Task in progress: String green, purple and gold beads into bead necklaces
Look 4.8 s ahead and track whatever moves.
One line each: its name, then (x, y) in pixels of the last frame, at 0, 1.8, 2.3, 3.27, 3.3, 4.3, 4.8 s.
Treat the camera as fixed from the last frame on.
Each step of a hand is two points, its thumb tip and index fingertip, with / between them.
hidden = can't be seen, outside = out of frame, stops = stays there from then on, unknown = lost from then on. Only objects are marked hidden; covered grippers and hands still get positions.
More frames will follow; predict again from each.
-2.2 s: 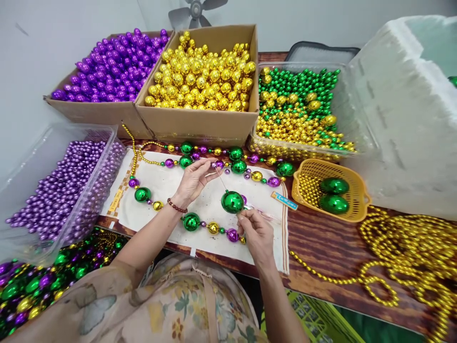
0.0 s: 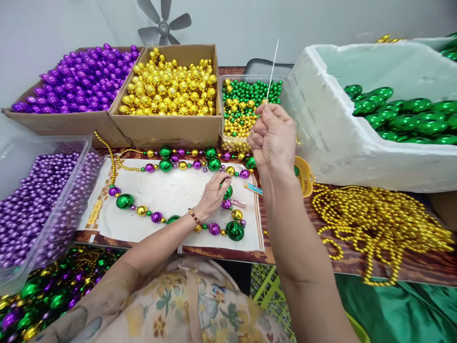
long beading needle: (273, 71) (239, 116) (250, 107) (262, 15) (257, 29) (249, 189) (211, 175)
partly strung bead necklace: (199, 227) (191, 230) (191, 230) (195, 233) stops
large green bead: (227, 191) (220, 205) stops
left hand: (231, 180)/(233, 179) (105, 135)/(108, 135) (90, 186)/(89, 185) (225, 188)/(228, 189) (225, 188)/(227, 188) (211, 113)/(202, 110) (190, 140)/(195, 136)
right hand: (262, 98)/(255, 113) (239, 148)/(238, 151) (244, 140)/(247, 146) (260, 61)/(242, 78) (255, 68)/(240, 84) (241, 206)/(234, 199) (213, 198)/(210, 198)

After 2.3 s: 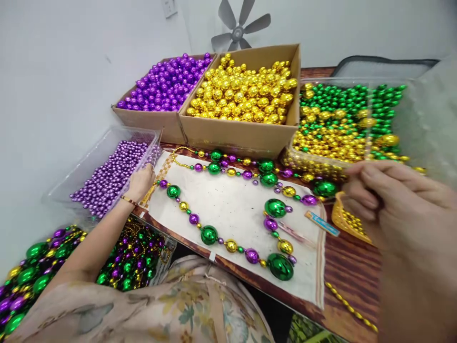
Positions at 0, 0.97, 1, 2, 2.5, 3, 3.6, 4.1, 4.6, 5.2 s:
long beading needle: (369, 124) outside (450, 17) (322, 224) (271, 193) (252, 198) (247, 206) (246, 207) (250, 203) (267, 182)
medium gold bead: hidden hidden hidden hidden (258, 154) (240, 171) (238, 173) (239, 173) (245, 179) (273, 205)
left hand: (149, 173)/(148, 172) (279, 210)/(281, 213) (278, 210)/(280, 211) (278, 122)/(267, 118) (255, 151)/(262, 147) (239, 164)/(243, 163) (234, 166)/(241, 167) (234, 167)/(241, 167) (241, 173)/(246, 171) (273, 197)/(279, 195)
right hand: (346, 165)/(345, 172) (433, 62)/(385, 87) (415, 73)/(375, 94) (306, 242)/(295, 230) (269, 220)/(263, 218) (261, 227)/(254, 223) (254, 229)/(248, 227) (253, 229)/(246, 226) (255, 222)/(249, 220) (273, 216)/(267, 213)

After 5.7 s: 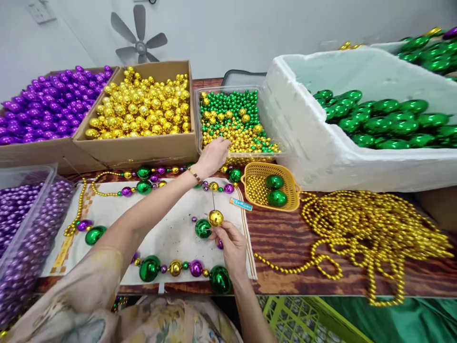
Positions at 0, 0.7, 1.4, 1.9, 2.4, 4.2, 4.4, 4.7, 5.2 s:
long beading needle: (214, 199) (219, 188) (195, 193) (199, 193) (207, 187) (207, 172) (205, 174) (202, 177) (197, 186)
medium gold bead: (216, 218) (220, 210) (204, 211) (206, 211) (211, 207) (209, 194) (207, 196) (204, 197) (203, 206)
small green bead: hidden hidden (185, 173) (189, 176) (207, 197) (209, 185) (206, 186) (203, 187) (200, 196)
left hand: (227, 148)/(231, 148) (222, 146)/(224, 142) (184, 170)/(186, 170) (193, 178)/(193, 170) (211, 194)/(215, 191) unknown
right hand: (216, 226)/(212, 229) (219, 221)/(216, 223) (208, 225)/(204, 224) (209, 222)/(207, 222) (210, 218)/(211, 217) (203, 201)/(211, 203) (204, 202)/(209, 204) (202, 205)/(205, 209) (204, 216)/(204, 219)

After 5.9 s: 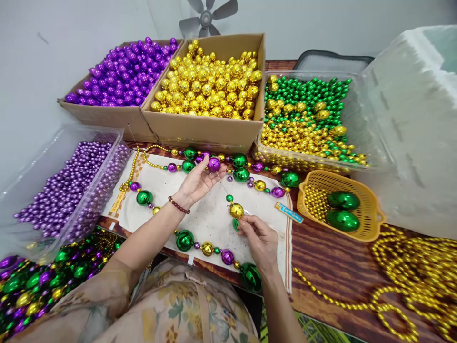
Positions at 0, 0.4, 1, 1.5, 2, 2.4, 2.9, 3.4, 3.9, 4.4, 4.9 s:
long beading needle: (224, 188) (225, 187) (228, 186) (233, 172) (272, 176) (282, 173) (242, 143) (202, 173) (203, 174) (204, 174) (214, 186)
medium gold bead: (236, 211) (237, 210) (237, 207) (244, 206) (267, 212) (271, 210) (245, 186) (222, 204) (224, 204) (223, 202) (219, 200)
small green bead: (230, 198) (230, 199) (232, 195) (239, 194) (266, 203) (271, 201) (242, 174) (215, 193) stops
medium purple bead: (214, 165) (215, 165) (223, 171) (238, 183) (270, 193) (278, 190) (243, 161) (209, 184) (210, 184) (209, 183) (212, 181)
small gold bead: hidden hidden hidden hidden hidden hidden (240, 150) (194, 164) (195, 165) (198, 167) hidden
left hand: (211, 154)/(216, 162) (212, 157)/(216, 162) (222, 164)/(227, 162) (239, 177)/(243, 173) (290, 145)/(295, 142) (284, 138)/(287, 138) (240, 148)/(241, 143) (194, 160)/(196, 160) (194, 162)/(194, 161) (197, 166)/(196, 161) (207, 164)/(209, 167)
right hand: (241, 220)/(238, 224) (242, 220)/(238, 224) (241, 216)/(239, 219) (247, 214)/(246, 217) (271, 217)/(267, 220) (274, 218)/(271, 220) (249, 199)/(247, 201) (227, 212)/(226, 215) (228, 212)/(227, 216) (226, 209)/(225, 212) (224, 207)/(221, 210)

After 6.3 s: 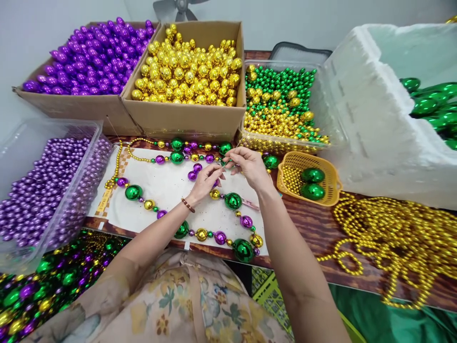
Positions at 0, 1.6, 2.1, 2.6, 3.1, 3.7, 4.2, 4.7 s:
long beading needle: (222, 166) (226, 171) (224, 160) (222, 151) (192, 138) (165, 135) (182, 173) (192, 196)
medium gold bead: (215, 193) (223, 201) stops
medium purple bead: (216, 183) (206, 201) stops
large green bead: (312, 175) (312, 175) (328, 174) (350, 173) (165, 163) (170, 195) (170, 183) (171, 172)
left hand: (224, 169)/(223, 174) (195, 179)/(198, 174) (335, 182)/(326, 173) (348, 182)/(353, 170) (162, 167)/(172, 150) (165, 194)/(168, 186) (164, 182)/(168, 172) (162, 164)/(172, 168)
right hand: (227, 152)/(229, 154) (238, 173)/(235, 173) unknown

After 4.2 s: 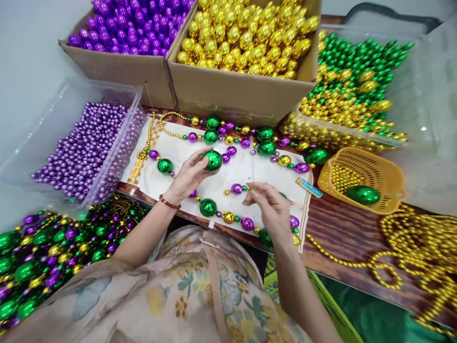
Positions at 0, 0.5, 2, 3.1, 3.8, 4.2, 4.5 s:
long beading needle: (234, 151) (231, 177) (266, 166) (240, 170) (229, 175) (230, 175) (231, 164)
large green bead: (211, 160) (214, 149) (265, 188) (249, 187) (240, 189) (240, 188) (239, 176)
small purple bead: hidden hidden hidden (232, 157) (220, 155) (222, 156) (233, 161)
left hand: (209, 158)/(211, 149) (207, 139)/(215, 145) (255, 160)/(259, 155) (228, 157)/(229, 154) (220, 152)/(224, 152) (224, 152)/(227, 152) (235, 157)/(236, 156)
right hand: (253, 191)/(249, 186) (243, 202)/(236, 199) (258, 199)/(253, 202) (253, 203)/(248, 204) (248, 204)/(241, 203) (248, 202)/(241, 203) (240, 194)/(235, 192)

